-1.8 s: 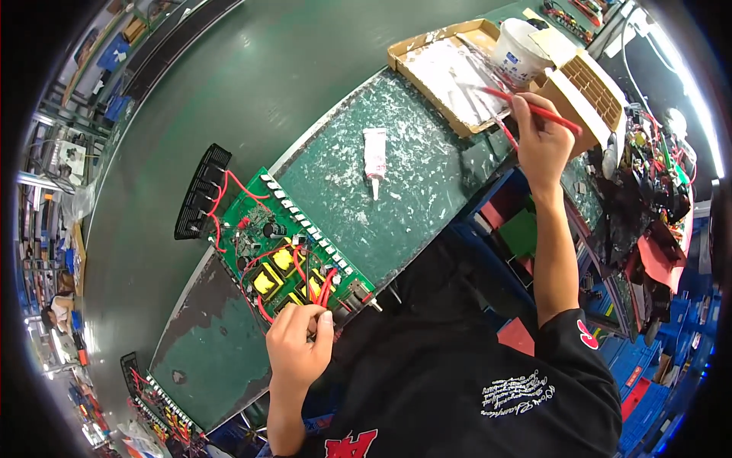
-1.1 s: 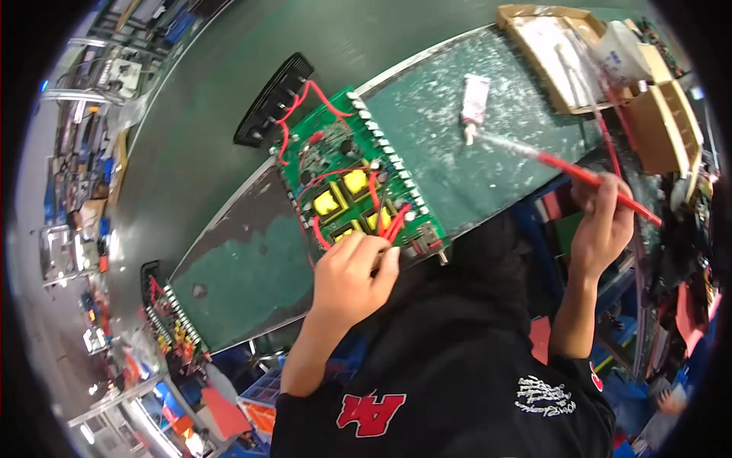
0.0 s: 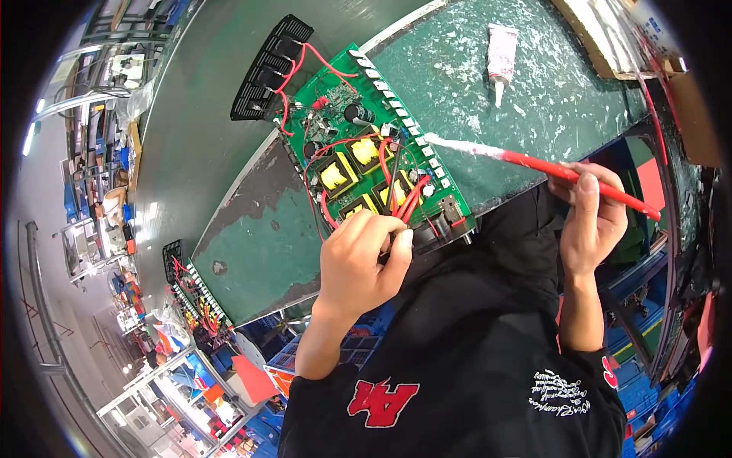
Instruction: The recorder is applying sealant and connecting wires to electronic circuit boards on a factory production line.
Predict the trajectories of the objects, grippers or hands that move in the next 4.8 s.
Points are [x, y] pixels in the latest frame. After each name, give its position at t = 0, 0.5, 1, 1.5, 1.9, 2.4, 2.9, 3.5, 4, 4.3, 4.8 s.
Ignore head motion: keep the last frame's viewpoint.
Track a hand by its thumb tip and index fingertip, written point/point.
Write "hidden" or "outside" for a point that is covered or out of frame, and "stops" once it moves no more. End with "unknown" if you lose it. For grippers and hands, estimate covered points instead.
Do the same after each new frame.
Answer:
green circuit board with wired black end panels: [366, 155] [365, 155] [366, 155] [366, 155] [367, 155] [367, 156] [366, 155] [363, 156] [362, 160] [350, 166] [328, 182]
red-handled brush: [544, 167] [538, 167] [547, 189] [549, 205] [559, 206] [554, 208] [562, 208] [643, 81] [648, 90] stops
right hand: [589, 175]/[581, 165] [582, 175]/[570, 164] [591, 198]/[581, 188] [591, 216]/[584, 203] [603, 220]/[595, 207] [601, 211]/[590, 202] [612, 214]/[602, 206] [670, 99]/[662, 79] [426, 280]/[387, 261] [446, 256]/[428, 245] [477, 147]/[456, 134]

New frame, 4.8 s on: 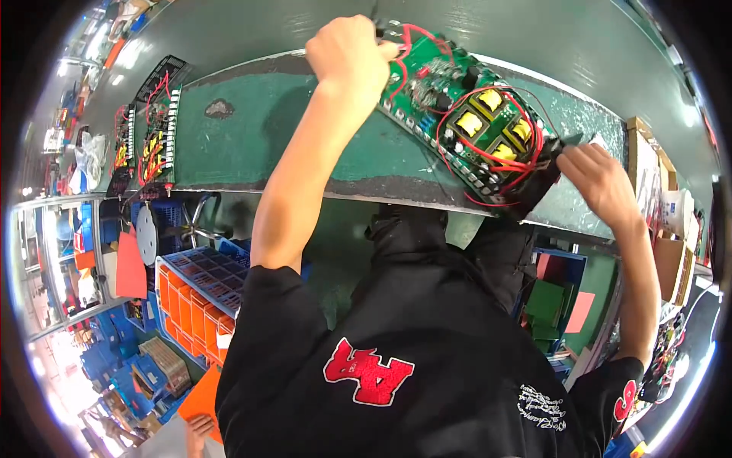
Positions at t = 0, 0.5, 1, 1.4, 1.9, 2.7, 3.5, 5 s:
green circuit board with wired black end panels: [467, 114] [459, 114] [460, 140] [466, 129] [434, 132] [445, 128] [428, 129] [427, 132]
red-handled brush: [658, 206] [658, 206] [658, 206] [658, 206] [658, 206] [672, 231] [674, 220] [562, 129]
left hand: [395, 47]/[359, 50] [360, 47]/[359, 55] [363, 191]/[350, 131] [393, 177]/[353, 114] [503, 116]/[486, 101] [457, 29]/[500, 11] [456, 31]/[426, 23] [443, 29]/[412, 26]
right hand: [574, 179]/[571, 163] [548, 164]/[547, 159] [524, 67]/[503, 62] [506, 55]/[499, 28] [617, 261]/[636, 270] [676, 245]/[678, 245] [674, 239]/[672, 234] [583, 151]/[579, 143]

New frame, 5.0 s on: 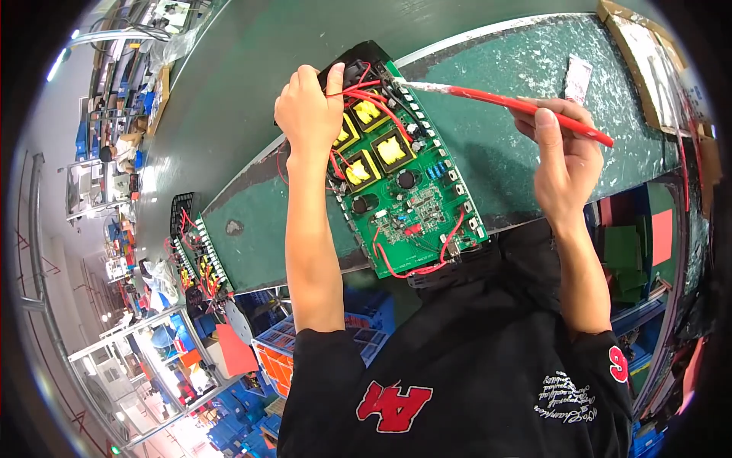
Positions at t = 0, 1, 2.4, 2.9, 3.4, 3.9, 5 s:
red-handled brush: [507, 102] [516, 99] [522, 112] [529, 128] [531, 115] [523, 107] [531, 168]
right hand: [550, 111]/[544, 99] [568, 100]/[560, 95] [570, 121]/[562, 107] [581, 137]/[573, 122] [589, 119]/[575, 111] [583, 107]/[570, 104] [582, 198]/[577, 180]

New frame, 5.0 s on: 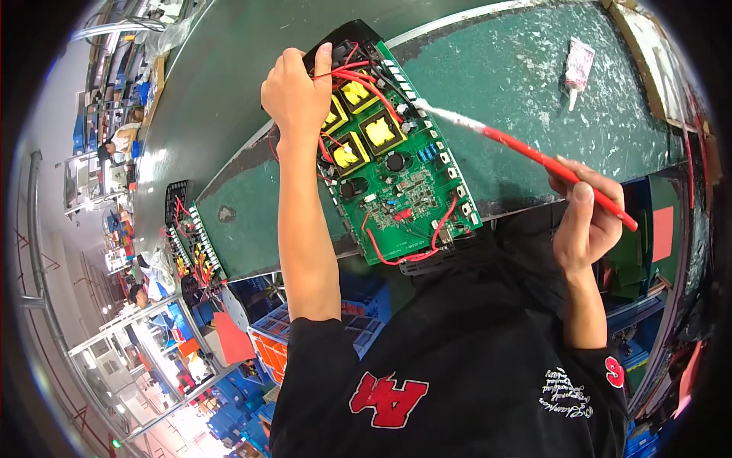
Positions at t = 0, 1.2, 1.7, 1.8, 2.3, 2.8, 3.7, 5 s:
red-handled brush: [530, 152] [520, 159] [525, 169] [536, 186] [629, 154] [688, 116] [538, 173] [534, 181]
right hand: [583, 186]/[578, 167] [578, 180]/[572, 185] [586, 187]/[579, 195] [598, 204]/[589, 211] [676, 212]/[669, 203] [697, 144]/[699, 131] [573, 209]/[575, 190] [584, 214]/[578, 198]

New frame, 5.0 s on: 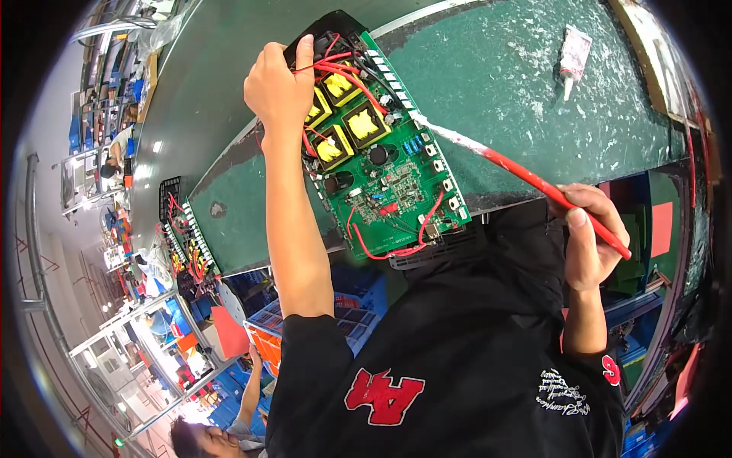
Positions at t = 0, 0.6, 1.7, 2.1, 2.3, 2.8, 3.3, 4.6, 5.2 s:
red-handled brush: [526, 175] [530, 186] [543, 207] [542, 211] [546, 201] [537, 193] [542, 197] [542, 223] [543, 242]
right hand: [579, 211]/[573, 194] [584, 221]/[579, 204] [593, 239]/[587, 222] [587, 246]/[583, 227] [598, 242]/[588, 221] [603, 220]/[584, 208] [606, 220]/[588, 212] [592, 263]/[587, 247] [587, 288]/[587, 273]

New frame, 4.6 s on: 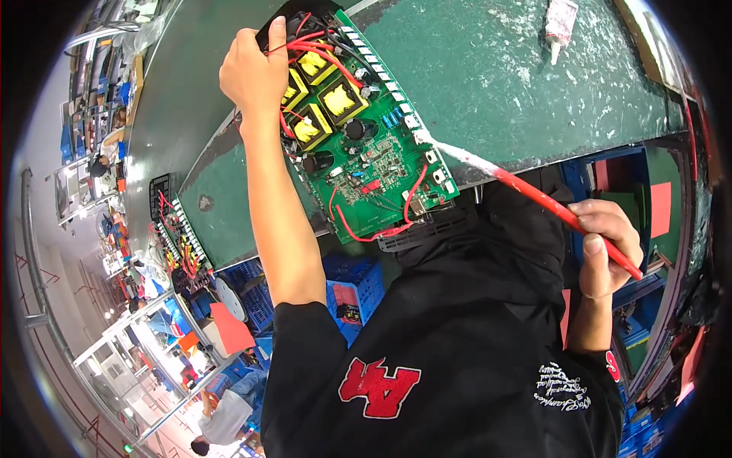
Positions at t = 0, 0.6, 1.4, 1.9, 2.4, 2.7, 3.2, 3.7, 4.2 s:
red-handled brush: [535, 196] [538, 216] [612, 169] hidden [610, 179] [559, 211] [549, 213] [548, 224] [546, 213]
left hand: [285, 21]/[257, 38] [284, 20]/[255, 36] [286, 17]/[263, 37] [282, 22]/[261, 43] [282, 16]/[256, 38] [279, 15]/[252, 38] [277, 14]/[249, 31] stops
right hand: [592, 238]/[586, 221] [588, 265]/[588, 249] [663, 254]/[658, 233] unknown

